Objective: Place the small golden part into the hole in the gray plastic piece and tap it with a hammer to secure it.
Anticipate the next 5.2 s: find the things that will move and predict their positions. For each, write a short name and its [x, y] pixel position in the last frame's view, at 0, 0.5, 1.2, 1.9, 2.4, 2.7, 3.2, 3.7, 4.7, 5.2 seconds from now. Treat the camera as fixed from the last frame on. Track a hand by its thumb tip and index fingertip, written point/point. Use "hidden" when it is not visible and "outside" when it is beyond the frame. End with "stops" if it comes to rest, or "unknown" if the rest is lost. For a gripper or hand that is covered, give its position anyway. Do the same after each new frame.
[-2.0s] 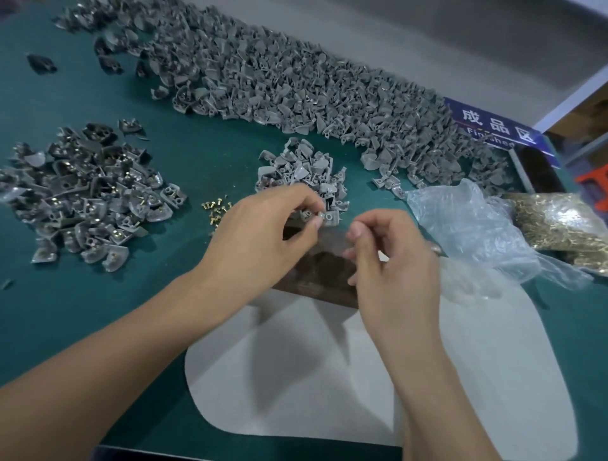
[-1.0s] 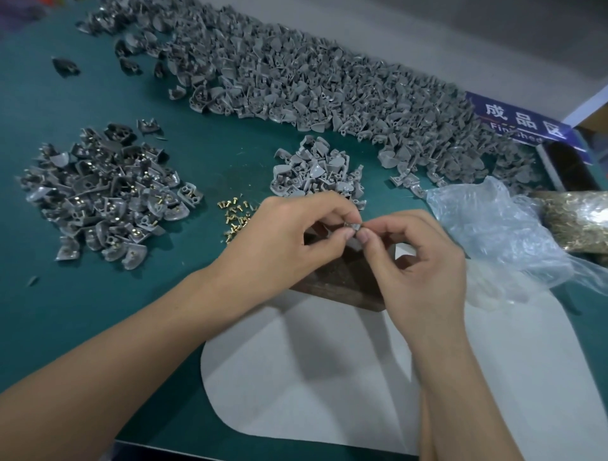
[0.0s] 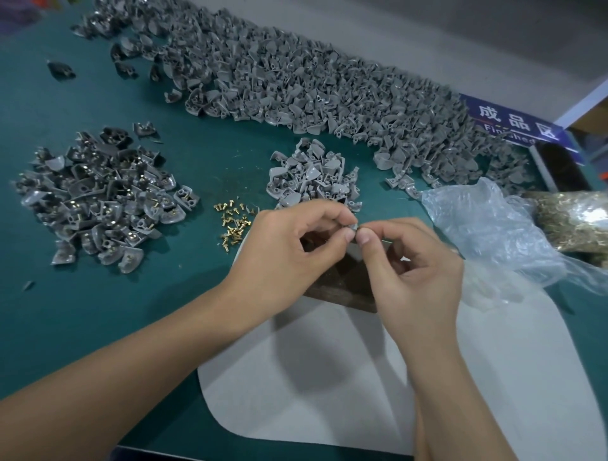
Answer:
wooden-handled hammer: [420, 423] [420, 423] [420, 423] [420, 423] [420, 423] [420, 423] [445, 334] [412, 330] [409, 327] [406, 327]
gray plastic piece: [352, 228] [356, 231] [362, 234] [361, 232] [362, 231] [351, 251] stops
small golden rivet: [357, 230] [361, 233] [368, 233] [366, 232] [367, 235] [352, 250] stops
left hand: [346, 233]/[352, 225] [346, 236]/[351, 230] [355, 239]/[361, 241] [355, 239]/[360, 244] [354, 235]/[361, 222] [345, 250]/[342, 248] [344, 248]/[339, 249] [346, 247]/[342, 250] [342, 245]/[340, 247] [341, 244]/[339, 246]
right hand: [364, 235]/[360, 238] [366, 238]/[362, 237] [373, 239]/[370, 236] [372, 239]/[370, 236] [374, 240]/[375, 223] [405, 308]/[432, 296] [450, 349]/[405, 314] [423, 340]/[376, 302] [423, 345]/[377, 301] [422, 346]/[372, 307]

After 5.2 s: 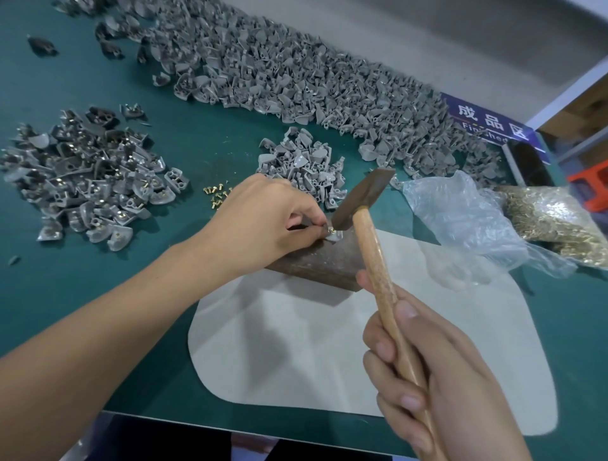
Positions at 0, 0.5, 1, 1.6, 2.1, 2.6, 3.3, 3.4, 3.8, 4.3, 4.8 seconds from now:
wooden-handled hammer: [384, 290] [398, 286] [396, 286] [401, 285] [387, 289] [376, 288] [376, 289] [378, 285] [376, 294] [387, 287] [382, 289]
right hand: [398, 308]/[354, 277] [411, 313]/[362, 270] [382, 301]/[361, 270] [416, 305]/[369, 271] [400, 306]/[355, 275] [381, 310]/[348, 271] [385, 311]/[346, 281] [386, 310]/[352, 270] [381, 317]/[347, 280] [394, 313]/[357, 271] [389, 307]/[354, 272]

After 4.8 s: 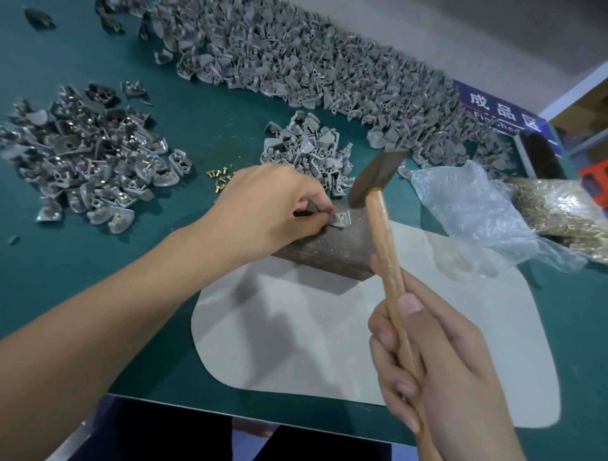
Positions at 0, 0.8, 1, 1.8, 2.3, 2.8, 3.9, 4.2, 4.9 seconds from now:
wooden-handled hammer: [392, 278] [399, 274] [401, 273] [388, 281] [393, 279] [431, 302] stops
gray plastic piece: [341, 219] [341, 219] [341, 218] [340, 220] [340, 218] [329, 216] [150, 178] [165, 175] hidden
left hand: [333, 213]/[335, 213] [332, 212]/[333, 212] [331, 213]/[332, 213] [330, 213]/[330, 214] [330, 214]/[331, 215] [329, 222]/[325, 220] [152, 185]/[137, 181] [160, 181]/[154, 177] [278, 177]/[282, 159]
right hand: [399, 297]/[364, 260] [404, 296]/[369, 255] [410, 292]/[371, 256] [401, 300]/[357, 284] [400, 301]/[358, 277] [430, 303]/[418, 308] [211, 170]/[213, 177] [222, 175]/[223, 175] [377, 181]/[380, 177]

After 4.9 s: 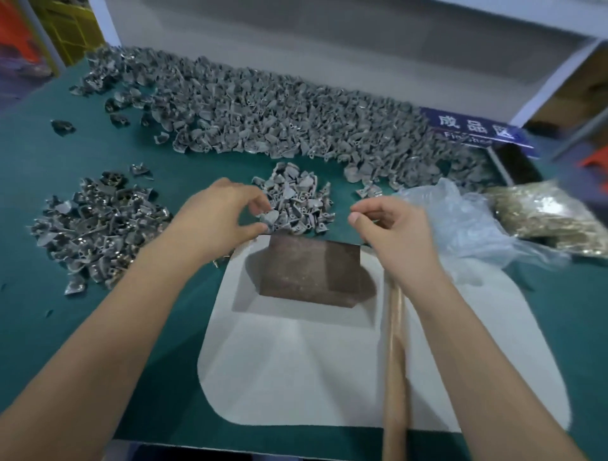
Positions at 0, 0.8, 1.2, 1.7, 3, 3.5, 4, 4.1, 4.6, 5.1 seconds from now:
gray plastic piece: hidden hidden hidden [307, 187] [325, 211] [327, 210] [325, 212] [325, 213] [324, 216] [325, 220]
small golden rivet: hidden hidden hidden hidden [330, 208] [333, 209] [331, 211] [332, 213] [328, 216] [329, 220]
left hand: [266, 224]/[267, 208] [286, 169]/[296, 152] [303, 186]/[314, 179] [309, 187]/[320, 171] [326, 217]/[328, 203] [323, 214]/[325, 203] [326, 214]/[329, 203] [325, 214]/[329, 202] [320, 218]/[324, 205] [320, 222]/[323, 216]
right hand: [352, 215]/[352, 212] [342, 217]/[348, 219] [341, 215]/[347, 217] [340, 216]/[347, 218] [338, 209]/[335, 205] [340, 214]/[338, 208] [342, 216]/[337, 212] [343, 216]/[338, 211] [338, 219]/[334, 216] [335, 225]/[330, 221]

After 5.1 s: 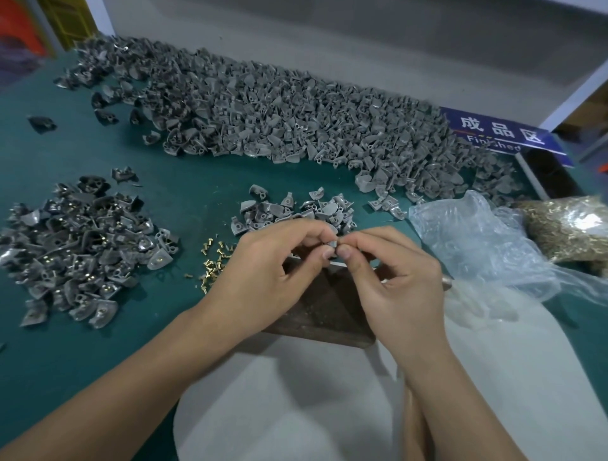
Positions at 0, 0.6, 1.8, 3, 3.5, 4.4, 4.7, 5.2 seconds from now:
wooden-handled hammer: [412, 416] [412, 416] [391, 383] [385, 380] [385, 375] [383, 378] [386, 373] [400, 370]
gray plastic piece: [333, 245] [334, 243] [334, 283] stops
small golden rivet: [337, 243] [339, 241] [332, 280] stops
left hand: [326, 247]/[330, 240] [330, 247]/[336, 236] [324, 280]/[323, 279] stops
right hand: [344, 250]/[338, 245] [346, 248]/[340, 235] [382, 365]/[353, 347] [380, 355]/[351, 315] [374, 353]/[367, 298] [375, 358]/[364, 306] [382, 363]/[365, 305] [405, 374]/[380, 302]

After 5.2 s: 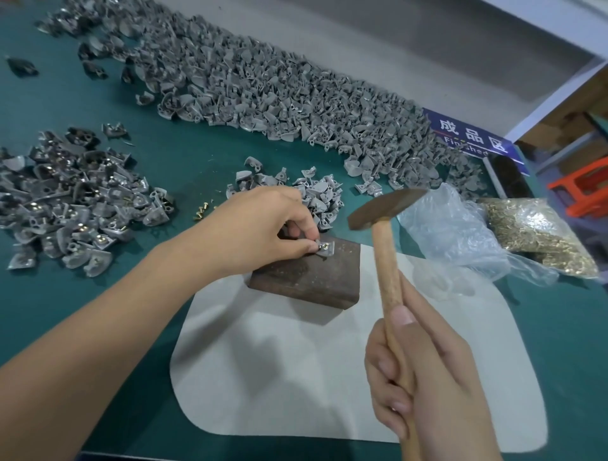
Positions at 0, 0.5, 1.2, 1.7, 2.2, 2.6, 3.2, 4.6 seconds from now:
wooden-handled hammer: [391, 297] [384, 298] [368, 302] [369, 305] [364, 300] [382, 300] [369, 303] [385, 339]
gray plastic piece: [325, 249] [325, 249] [321, 245] [321, 247] [322, 248] [325, 247] [322, 251] [262, 213]
left hand: [317, 246]/[317, 243] [317, 245]/[317, 242] [317, 246]/[318, 245] [317, 245]/[316, 244] [316, 246]/[317, 244] [317, 247]/[317, 245] [318, 245]/[318, 244] [260, 201]/[255, 202]
right hand: [390, 311]/[372, 255] [373, 299]/[366, 255] [365, 299]/[359, 256] [380, 315]/[363, 260] [358, 296]/[359, 254] [379, 312]/[367, 259] [376, 301]/[361, 259] [382, 289]/[379, 268]

